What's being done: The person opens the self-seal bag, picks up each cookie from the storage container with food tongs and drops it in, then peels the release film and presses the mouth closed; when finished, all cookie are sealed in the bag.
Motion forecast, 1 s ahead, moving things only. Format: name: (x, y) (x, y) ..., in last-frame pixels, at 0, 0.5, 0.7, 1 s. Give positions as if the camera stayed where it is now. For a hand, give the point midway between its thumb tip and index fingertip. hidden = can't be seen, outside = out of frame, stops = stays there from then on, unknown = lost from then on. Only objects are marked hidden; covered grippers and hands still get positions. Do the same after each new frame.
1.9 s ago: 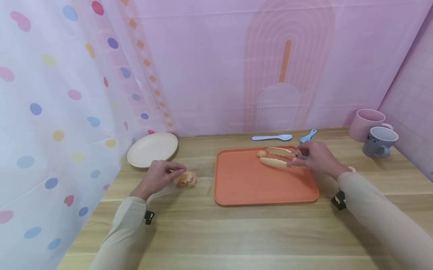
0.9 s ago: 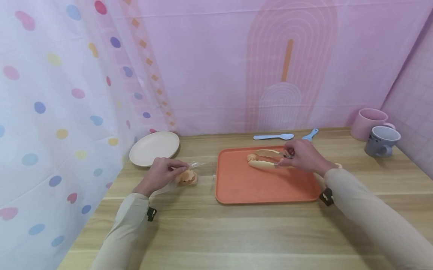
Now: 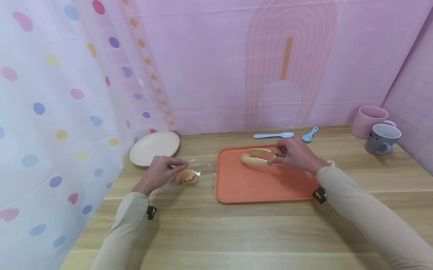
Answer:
yellow-tipped food tongs: (283, 159) (262, 167) (255, 171) (241, 172)
small golden cookie: (246, 157) (220, 168) (215, 173) (204, 175)
right hand: (265, 159) (243, 168) (235, 171) (225, 173)

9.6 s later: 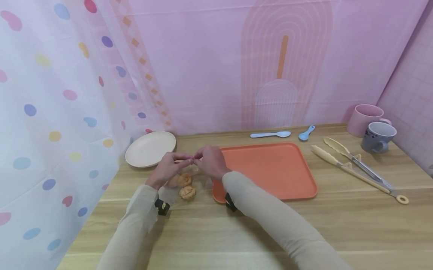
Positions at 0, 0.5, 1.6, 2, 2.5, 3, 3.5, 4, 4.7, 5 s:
clear self-seal bag with cookies: (186, 181) (186, 182) (186, 182) (185, 178) (184, 176) (181, 176) (180, 176) (180, 176) (176, 175) (176, 174)
thin clear release film strip: hidden hidden hidden (197, 156) (205, 156) (207, 161) (219, 162) (231, 167) (262, 179) (273, 178)
left hand: (184, 160) (184, 163) (184, 160) (176, 156) (173, 153) (165, 151) (162, 150) (160, 151) stops
right hand: (182, 160) (186, 165) (189, 156) (197, 151) (209, 154) (216, 159) (226, 159) (234, 163) (257, 160) (267, 157)

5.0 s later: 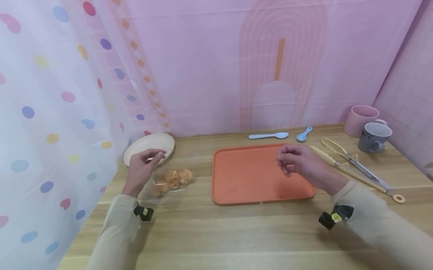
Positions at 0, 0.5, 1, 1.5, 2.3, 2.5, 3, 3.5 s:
clear self-seal bag with cookies: (174, 175) (174, 176) (174, 177) (172, 177) (169, 176) (170, 172) (189, 164) (212, 159)
thin clear release film strip: (272, 178) (302, 172) hidden hidden hidden (335, 182) stops
left hand: (155, 153) (155, 153) (155, 153) (153, 152) (152, 149) (154, 145) (173, 133) (192, 129)
right hand: (266, 158) (293, 158) (314, 161) (305, 160) (244, 174) (222, 174) (208, 153) (222, 148)

